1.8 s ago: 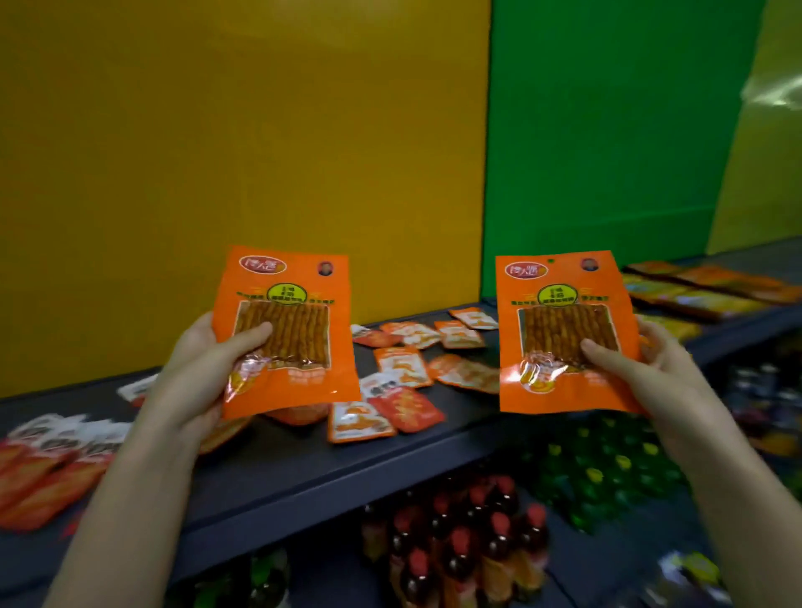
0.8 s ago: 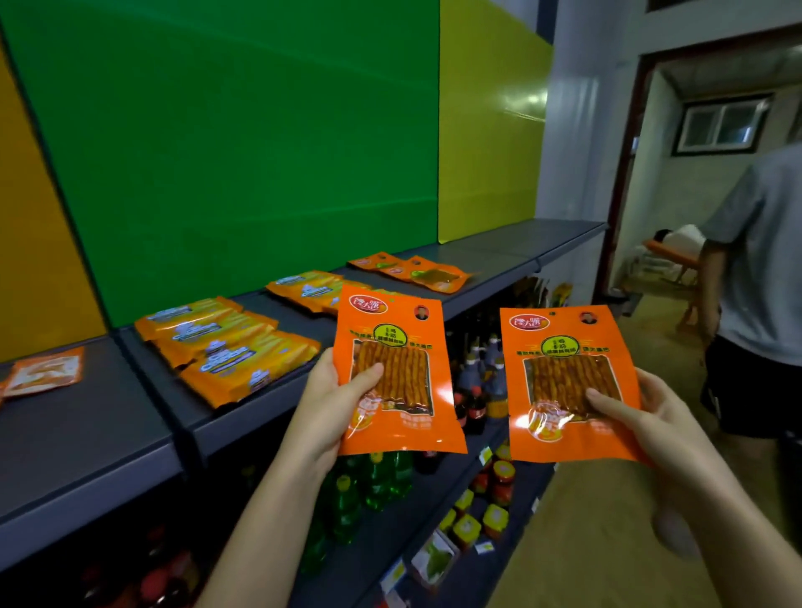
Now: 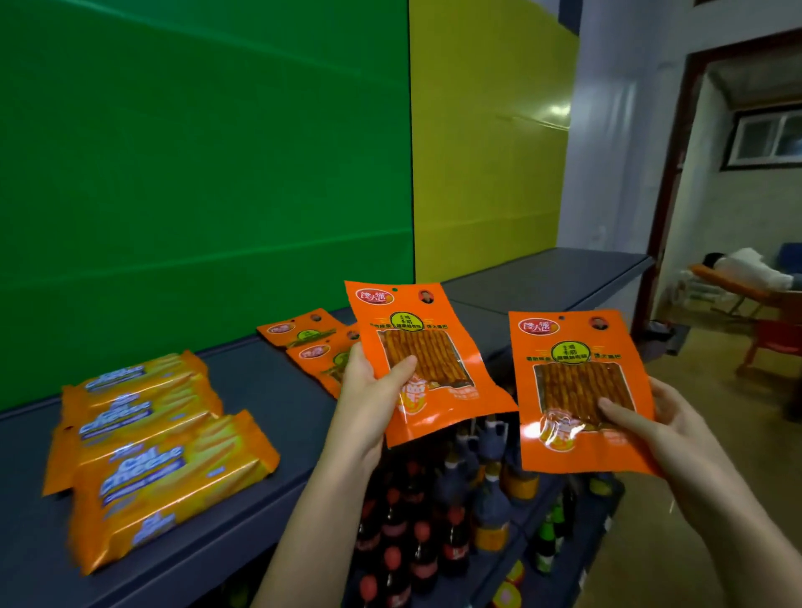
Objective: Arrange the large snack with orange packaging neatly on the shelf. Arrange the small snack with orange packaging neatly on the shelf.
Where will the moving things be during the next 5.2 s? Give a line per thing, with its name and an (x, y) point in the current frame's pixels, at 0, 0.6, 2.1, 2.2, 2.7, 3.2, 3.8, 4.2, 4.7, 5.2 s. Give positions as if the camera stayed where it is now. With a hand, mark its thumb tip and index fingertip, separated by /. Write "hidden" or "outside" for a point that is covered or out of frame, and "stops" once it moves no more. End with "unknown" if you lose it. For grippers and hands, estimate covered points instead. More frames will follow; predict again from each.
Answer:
large orange spicy-strip snack bag: (420, 357) (440, 291) (396, 302) stops
large orange spicy-strip snack bag: (581, 391) (558, 282) (502, 308) (505, 307) hidden hidden hidden hidden hidden hidden
left hand: (413, 355)/(399, 330) (462, 286)/(442, 278) (424, 298)/(402, 295) (418, 303)/(395, 301) (275, 574)/outside unknown
right hand: (596, 400)/(615, 369) (566, 284)/(564, 268) (484, 317)/(485, 312) (487, 307)/(487, 293) (392, 373)/(367, 361) unknown

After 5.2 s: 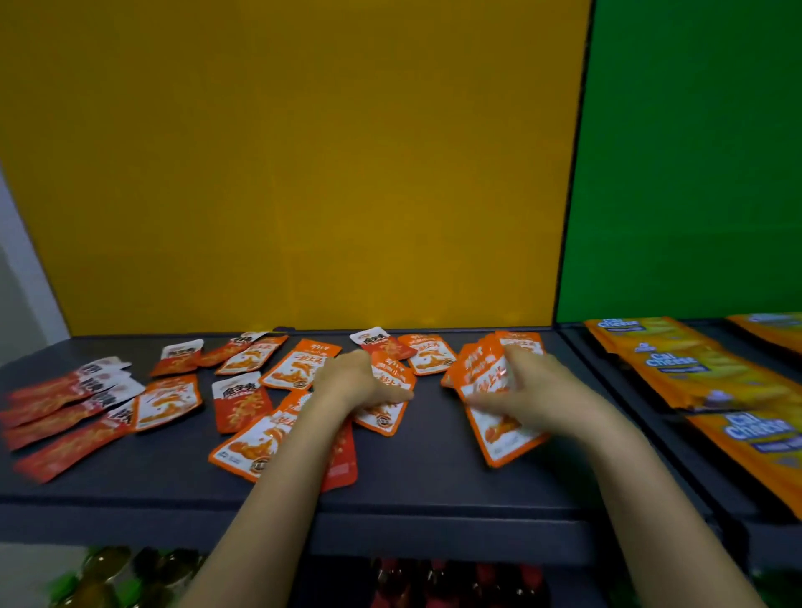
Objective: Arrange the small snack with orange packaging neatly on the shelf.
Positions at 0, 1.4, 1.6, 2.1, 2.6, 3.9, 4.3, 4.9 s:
small orange-and-white fish snack packet: (499, 404) (535, 334) (538, 326) (551, 317) (622, 320) hidden hidden hidden
small orange-and-white fish snack packet: (461, 370) (511, 341) (510, 334) (521, 324) (571, 314) hidden hidden outside
small orange-and-white fish snack packet: (387, 399) (436, 349) (437, 352) (435, 318) (484, 362) outside outside outside
small orange-and-white fish snack packet: (429, 353) (429, 353) (429, 353) (429, 353) (485, 394) hidden hidden hidden
left hand: (409, 390)/(363, 377) (446, 332)/(405, 327) (448, 337)/(407, 327) (449, 308)/(437, 299) (502, 358)/(464, 345) outside outside unknown
right hand: (460, 394)/(484, 372) (518, 322)/(541, 326) (519, 316)/(538, 319) (531, 306)/(550, 309) (589, 302)/(610, 296) unknown

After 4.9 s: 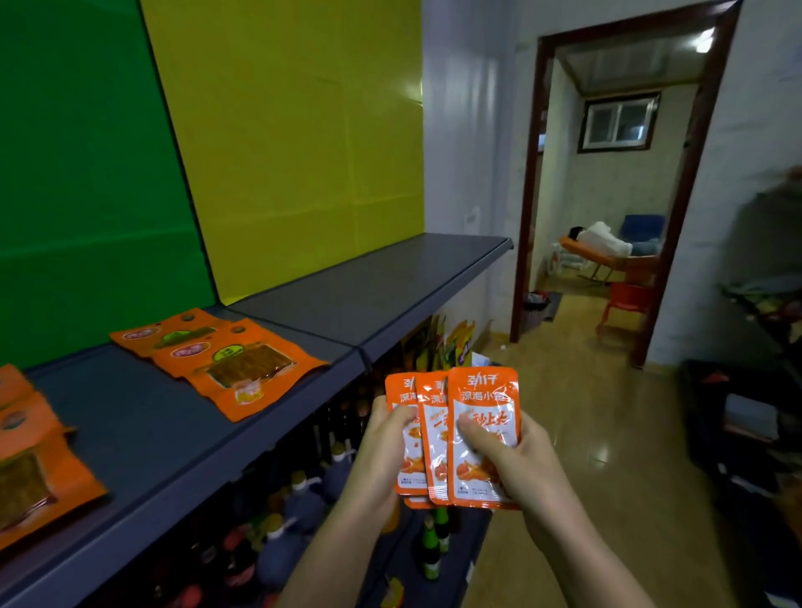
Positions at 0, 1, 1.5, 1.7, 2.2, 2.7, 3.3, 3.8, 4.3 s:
small orange-and-white fish snack packet: (484, 435) (336, 279) (287, 297) stops
small orange-and-white fish snack packet: (435, 436) (299, 292) (262, 292) (272, 291) (296, 291) (320, 263) (321, 305) (323, 307) hidden
small orange-and-white fish snack packet: hidden (256, 281) (223, 277) (233, 276) (261, 279) (287, 284) (272, 285) (293, 287) (330, 293)
small orange-and-white fish snack packet: hidden hidden hidden hidden hidden (315, 309) (303, 305) (321, 308) (356, 315)
left hand: (423, 401)/(425, 397) (284, 269)/(263, 278) (251, 264)/(229, 277) (262, 264)/(239, 280) (285, 267)/(263, 274) (277, 266)/(278, 267) (264, 264)/(257, 270) (283, 268)/(281, 271) (319, 275)/(322, 279)
right hand: (456, 418)/(463, 415) (330, 273)/(325, 274) (282, 289)/(288, 293) (285, 287)/(293, 286) (289, 248)/(290, 274) (322, 256)/(325, 257) (321, 290)/(321, 295) (321, 294)/(329, 295) (332, 275)/(331, 301)

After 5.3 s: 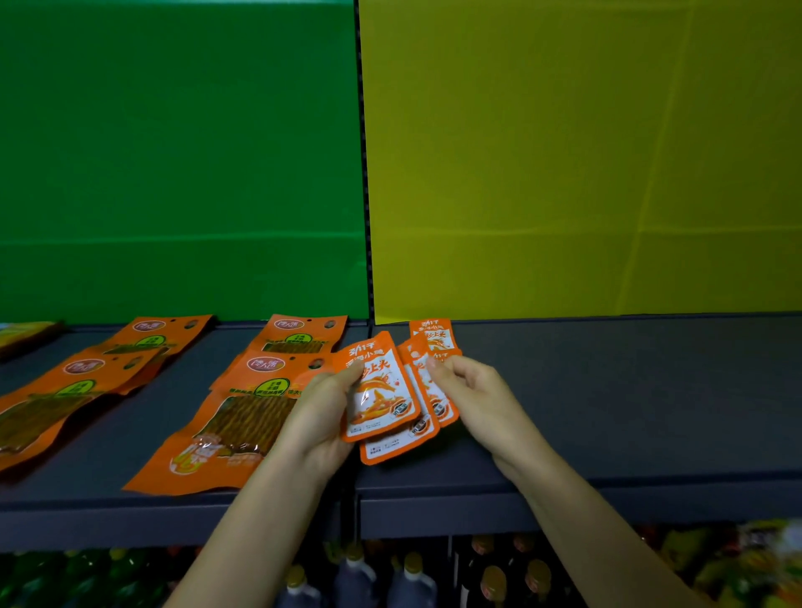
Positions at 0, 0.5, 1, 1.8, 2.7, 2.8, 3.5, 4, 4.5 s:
small orange-and-white fish snack packet: (375, 386) (362, 370) (374, 373) (537, 346) (537, 328) (531, 329) (528, 336) (557, 333) hidden
small orange-and-white fish snack packet: (432, 380) (459, 422) (447, 438) (464, 439) stops
small orange-and-white fish snack packet: (401, 436) (383, 423) (392, 427) (559, 396) (597, 383) (604, 381) (605, 376) (612, 381) hidden
left hand: (376, 363)/(387, 373) (359, 339)/(366, 345) (369, 340)/(375, 348) (525, 327)/(534, 327) (578, 362)/(544, 361) (590, 359)/(552, 361) (629, 395)/(593, 397) (568, 367)/(537, 374) outside
right hand: (422, 359)/(425, 389) (472, 386)/(489, 428) (459, 404)/(497, 441) (550, 335)/(564, 359) (547, 317)/(553, 338) (543, 320)/(546, 335) (541, 323)/(552, 325) (567, 298)/(564, 304) outside/(246, 607)

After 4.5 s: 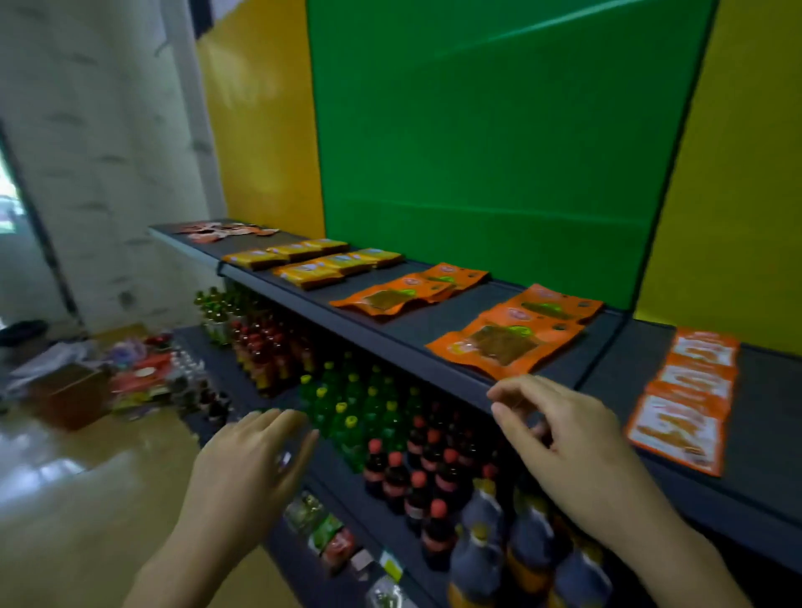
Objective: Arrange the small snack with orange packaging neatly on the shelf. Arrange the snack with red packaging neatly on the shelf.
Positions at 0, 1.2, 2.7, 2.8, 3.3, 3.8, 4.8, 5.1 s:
small orange-and-white fish snack packet: hidden hidden (197, 217) (197, 217) (233, 229) (242, 228) (238, 227) (235, 224)
small orange-and-white fish snack packet: hidden hidden (180, 228) (180, 228) (205, 239) (211, 236) (209, 227) (209, 226)
left hand: (318, 436)/(305, 444) (37, 360)/(31, 368) (153, 228)/(159, 234) (163, 224)/(170, 228) (201, 230)/(213, 234) (207, 235)/(215, 228) (210, 226)/(207, 222) (210, 227)/(207, 218)
right hand: (489, 400)/(481, 397) (152, 324)/(154, 320) (182, 224)/(186, 224) (190, 221)/(194, 222) (231, 224)/(247, 229) (237, 230)/(257, 228) (235, 224)/(254, 226) (235, 226)/(241, 227)

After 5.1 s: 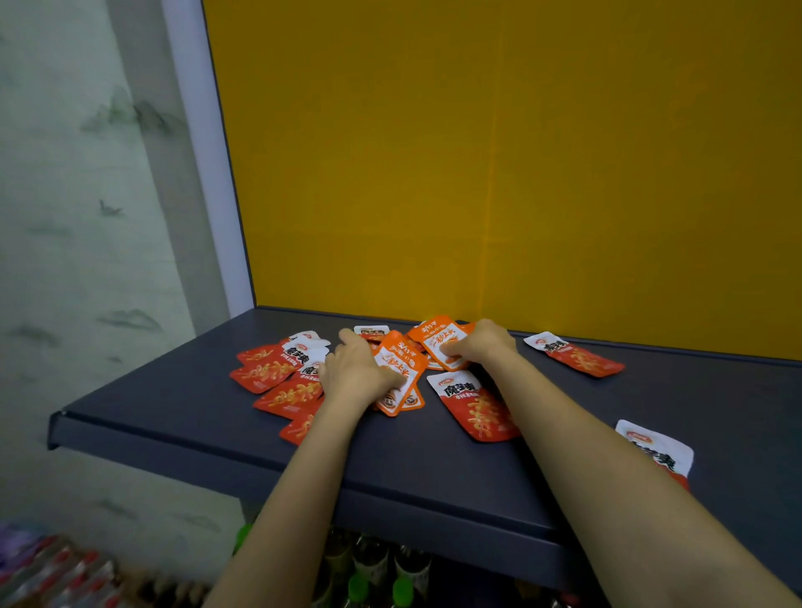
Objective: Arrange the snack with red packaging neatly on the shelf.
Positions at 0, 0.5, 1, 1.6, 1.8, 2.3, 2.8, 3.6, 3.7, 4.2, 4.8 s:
small orange-and-white fish snack packet: (444, 342) (475, 304) (645, 306) hidden hidden hidden hidden hidden hidden hidden hidden
small orange-and-white fish snack packet: (427, 355) (473, 339) (596, 344) hidden hidden hidden hidden hidden hidden hidden hidden
small orange-and-white fish snack packet: (396, 370) (374, 357) (449, 346) outside hidden hidden hidden hidden hidden hidden hidden
small orange-and-white fish snack packet: (411, 399) (395, 386) (488, 389) hidden hidden hidden hidden hidden hidden hidden hidden
left hand: (407, 376)/(354, 343) (385, 364)/(363, 348) (467, 346)/(473, 334) outside unknown
right hand: (442, 345)/(466, 348) (473, 306)/(491, 303) (633, 310)/(642, 302) unknown

